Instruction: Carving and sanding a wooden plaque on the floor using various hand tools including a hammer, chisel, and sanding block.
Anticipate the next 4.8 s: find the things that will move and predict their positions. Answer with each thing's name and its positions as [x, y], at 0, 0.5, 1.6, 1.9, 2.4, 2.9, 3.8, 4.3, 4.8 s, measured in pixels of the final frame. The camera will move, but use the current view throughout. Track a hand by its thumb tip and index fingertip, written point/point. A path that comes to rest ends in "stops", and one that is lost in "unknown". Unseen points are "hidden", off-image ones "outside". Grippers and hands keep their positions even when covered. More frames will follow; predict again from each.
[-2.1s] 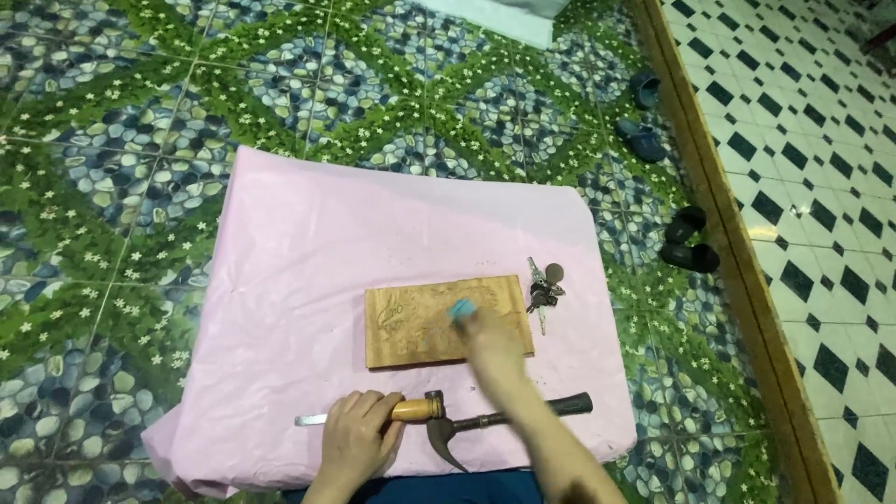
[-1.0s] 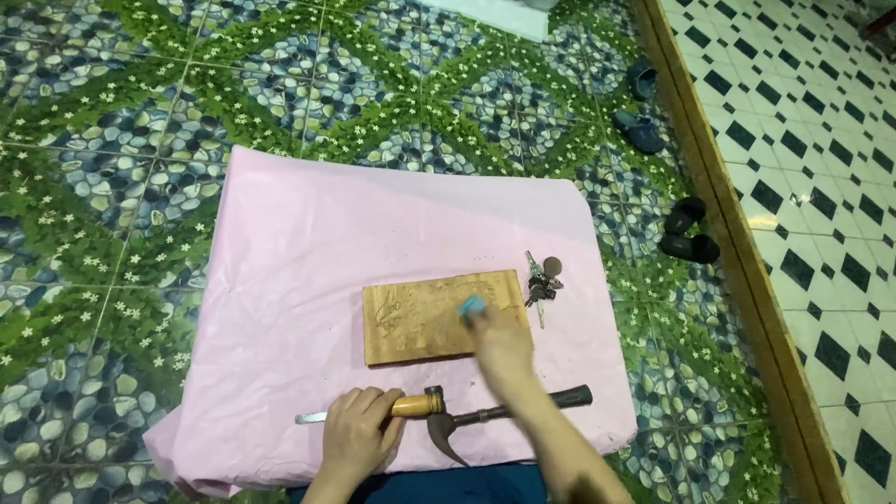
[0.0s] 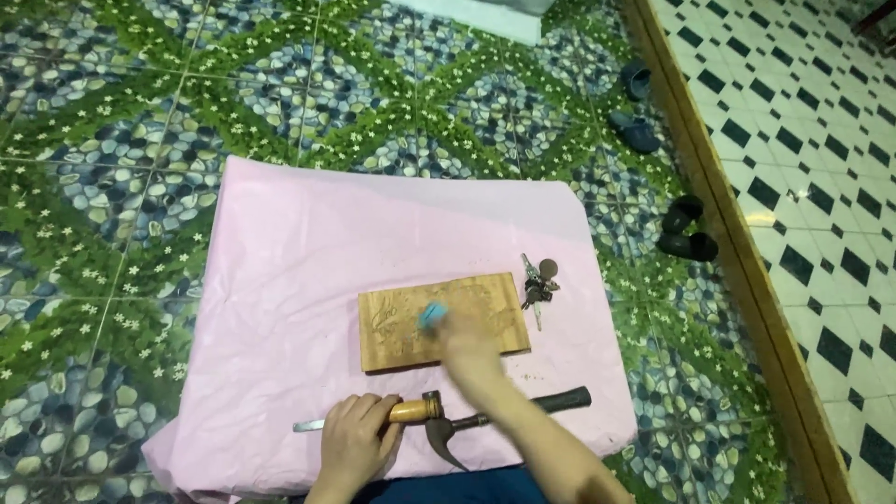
blue sandpaper piece: [433, 316] [486, 294] [453, 304] [408, 329] [454, 296] [452, 293] [493, 289] [466, 317] [439, 313]
right hand: [436, 328]/[436, 326] [472, 306]/[473, 317] [447, 324]/[449, 320] [420, 345]/[416, 336] [457, 316]/[454, 309] [454, 319]/[451, 306] [482, 305]/[480, 298] [468, 330]/[466, 320] [440, 323]/[440, 326]

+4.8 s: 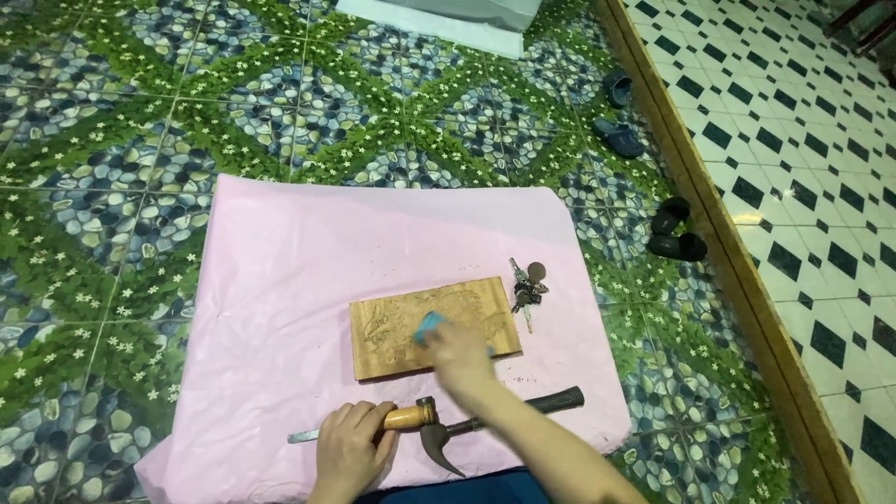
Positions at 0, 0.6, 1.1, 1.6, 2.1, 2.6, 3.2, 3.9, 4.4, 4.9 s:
blue sandpaper piece: [428, 328] [437, 340] [480, 325] [451, 313] [441, 313] [439, 313] [450, 316] [443, 318] [441, 325] [444, 326]
left hand: [393, 428]/[391, 405] [421, 386]/[428, 357] [446, 340]/[461, 328] [444, 335]/[456, 320] [446, 334]/[456, 324] [444, 339]/[452, 329] [436, 332]/[441, 324] [438, 334]/[443, 329] [424, 333]/[428, 330] [425, 331]/[429, 327]
right hand: [430, 337]/[430, 340] [443, 361]/[439, 330] [497, 434]/[496, 405] [492, 426]/[490, 413] [494, 425]/[492, 412] [497, 422]/[495, 408] [496, 424]/[493, 411] [498, 423]/[496, 411] stops

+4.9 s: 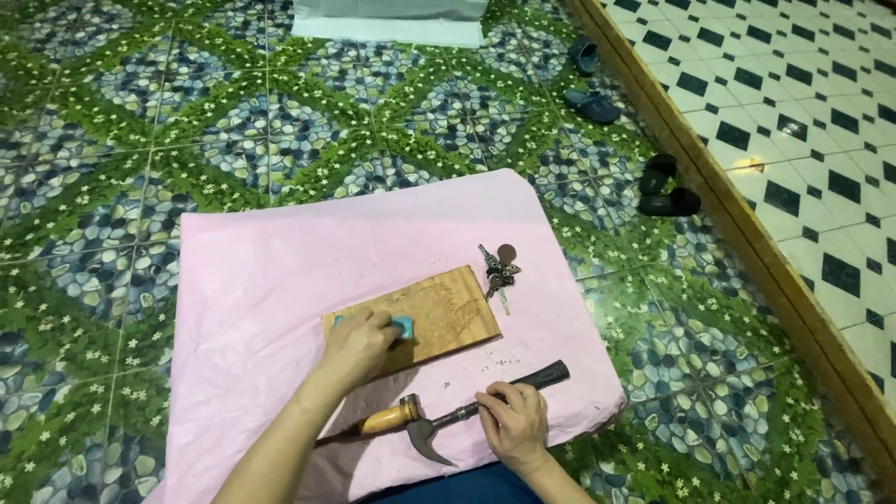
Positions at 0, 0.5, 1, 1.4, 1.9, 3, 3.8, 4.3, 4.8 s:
blue sandpaper piece: [398, 325] [399, 316] [416, 303] [423, 306] [355, 330] [245, 416] stops
wooden-handled chisel: [364, 426] [364, 426] [364, 426] [364, 426] [364, 426] [351, 438] [405, 289] [321, 293] [158, 412]
claw hammer with black grip: [479, 407] [479, 407] [479, 407] [479, 407] [479, 407] [488, 434] [586, 358] [634, 333] [632, 360]
left hand: [395, 333]/[400, 328] [396, 330]/[399, 326] [418, 317]/[420, 313] [413, 321]/[414, 315] [335, 352]/[345, 338] [371, 442]/[365, 418] [471, 301]/[457, 286] [352, 280]/[370, 271] [167, 425]/[179, 439]
right hand: [482, 406]/[479, 395] [482, 408]/[477, 398] [480, 406]/[476, 395] [479, 403]/[475, 394] [475, 396]/[471, 391] [459, 448]/[456, 432] [583, 379]/[577, 376] [624, 343]/[622, 355] [630, 355]/[616, 358]

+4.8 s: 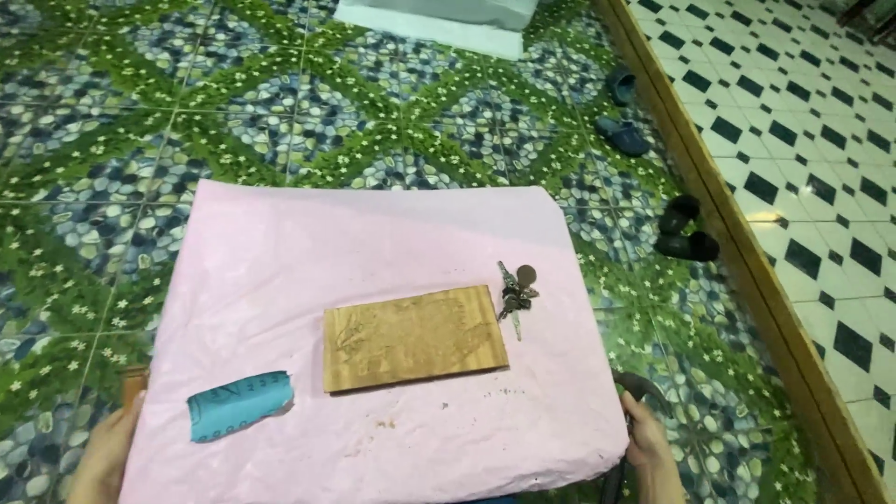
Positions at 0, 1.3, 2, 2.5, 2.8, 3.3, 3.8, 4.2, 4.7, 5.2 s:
wooden-handled chisel: [134, 385] [461, 364] [463, 346] [471, 352] [470, 354] [462, 353] [462, 352] [473, 347] stops
claw hammer with black grip: [630, 406] [575, 412] [590, 395] [566, 383] [566, 380] [566, 386] [565, 380] [573, 368] stops
left hand: [142, 399]/[152, 415] [472, 349]/[463, 360] [481, 330]/[465, 352] [480, 341]/[474, 356] [485, 341]/[472, 359] [481, 338]/[463, 356] [477, 338]/[466, 354] [485, 333]/[476, 350] stops
right hand: [628, 400]/[613, 400] [560, 414]/[547, 380] [581, 396]/[569, 370] [536, 388]/[551, 345] [536, 386]/[545, 348] [541, 383]/[550, 347] [539, 380]/[544, 342] [546, 361]/[554, 327] stops

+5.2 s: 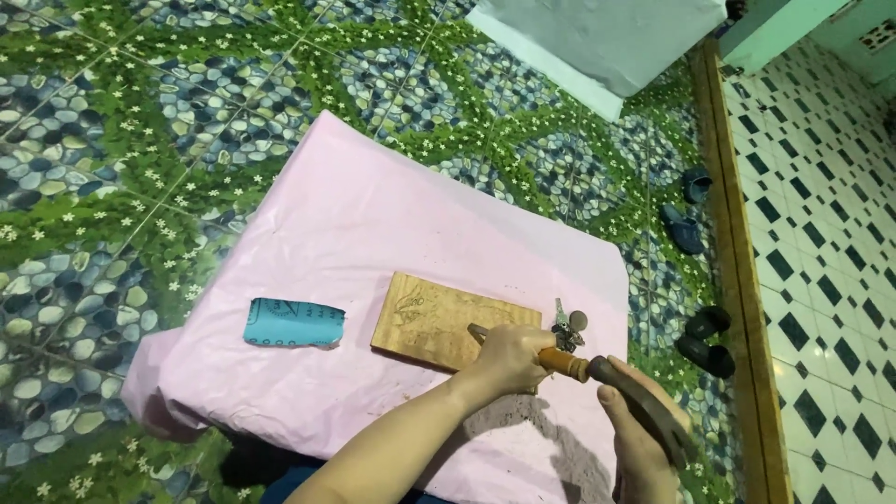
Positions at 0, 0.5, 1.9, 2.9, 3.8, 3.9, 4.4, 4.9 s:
wooden-handled chisel: [540, 356] [539, 347] [532, 319] [506, 336] [537, 392] [537, 391] [552, 396] [552, 383]
claw hammer with black grip: [644, 410] [657, 404] [652, 372] [663, 421] [637, 480] [646, 485] [649, 462] [635, 459]
left hand: [549, 353]/[536, 363] [548, 345]/[536, 351] [547, 350]/[529, 337] [527, 384]/[522, 360] [562, 398]/[532, 398] [565, 395]/[529, 396] [551, 390]/[544, 395] [553, 379]/[540, 386]
right hand: [612, 396]/[625, 367] [612, 383]/[628, 355] [585, 345]/[603, 320] [587, 383]/[598, 352] [587, 470]/[606, 425] [595, 475]/[610, 433] [618, 461]/[634, 431] [607, 456]/[620, 424]

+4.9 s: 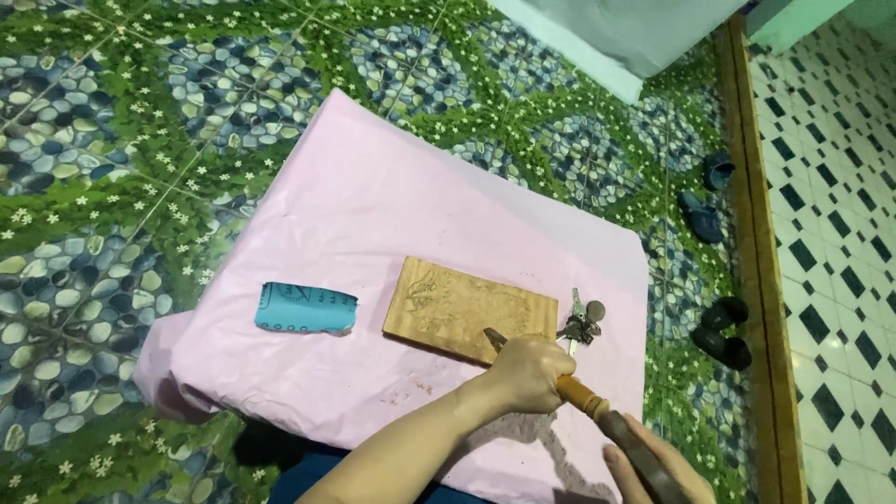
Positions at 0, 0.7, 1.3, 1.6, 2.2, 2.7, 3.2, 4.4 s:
wooden-handled chisel: [560, 382] [541, 364] [538, 360] [541, 359] [556, 373] [554, 366] [557, 369] [554, 357]
claw hammer with black grip: [644, 462] [645, 450] [643, 438] [640, 433] [649, 437] [659, 443] [658, 442] [669, 432]
left hand: [561, 377]/[548, 385] [549, 360]/[534, 369] [545, 350]/[532, 365] [546, 350]/[530, 366] [569, 361]/[544, 376] [563, 367]/[546, 374] [563, 369]/[544, 380] [569, 352]/[552, 364]
right hand: [615, 458]/[629, 426] [601, 433]/[620, 403] [597, 418]/[616, 394] [601, 419]/[620, 393] [607, 416]/[632, 396] [613, 423]/[633, 400] [621, 424]/[643, 404] [621, 408]/[643, 384]

